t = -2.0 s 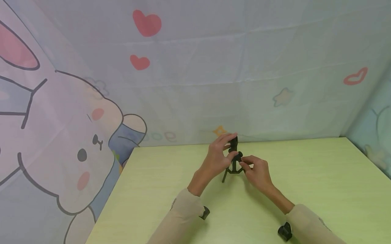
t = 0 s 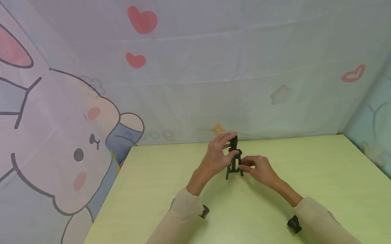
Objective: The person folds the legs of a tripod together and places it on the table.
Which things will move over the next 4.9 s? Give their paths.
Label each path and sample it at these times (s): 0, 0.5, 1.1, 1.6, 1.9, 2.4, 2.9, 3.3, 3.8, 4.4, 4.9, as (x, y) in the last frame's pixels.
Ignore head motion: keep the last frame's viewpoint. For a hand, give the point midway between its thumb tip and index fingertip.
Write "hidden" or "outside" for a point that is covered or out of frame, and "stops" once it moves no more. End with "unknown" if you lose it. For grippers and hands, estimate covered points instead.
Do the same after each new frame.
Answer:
right hand: (235, 164) (237, 170) (236, 170) (236, 169) (237, 170) (239, 166) (235, 169) stops

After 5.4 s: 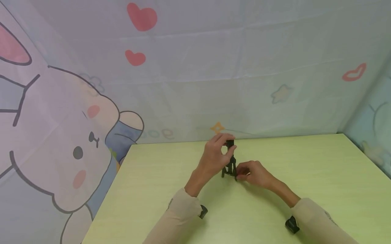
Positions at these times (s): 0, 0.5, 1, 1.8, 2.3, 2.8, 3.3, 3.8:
right hand: (233, 173) (237, 170) (235, 168) (234, 169) (232, 171) (234, 169) (228, 167) (224, 170)

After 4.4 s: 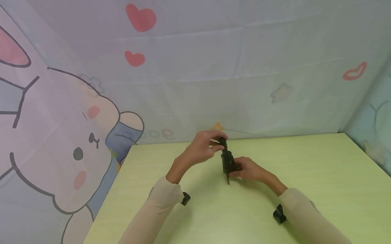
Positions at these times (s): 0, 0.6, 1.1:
left hand: (223, 144) (213, 145) (207, 152)
right hand: (226, 170) (234, 166) (241, 160)

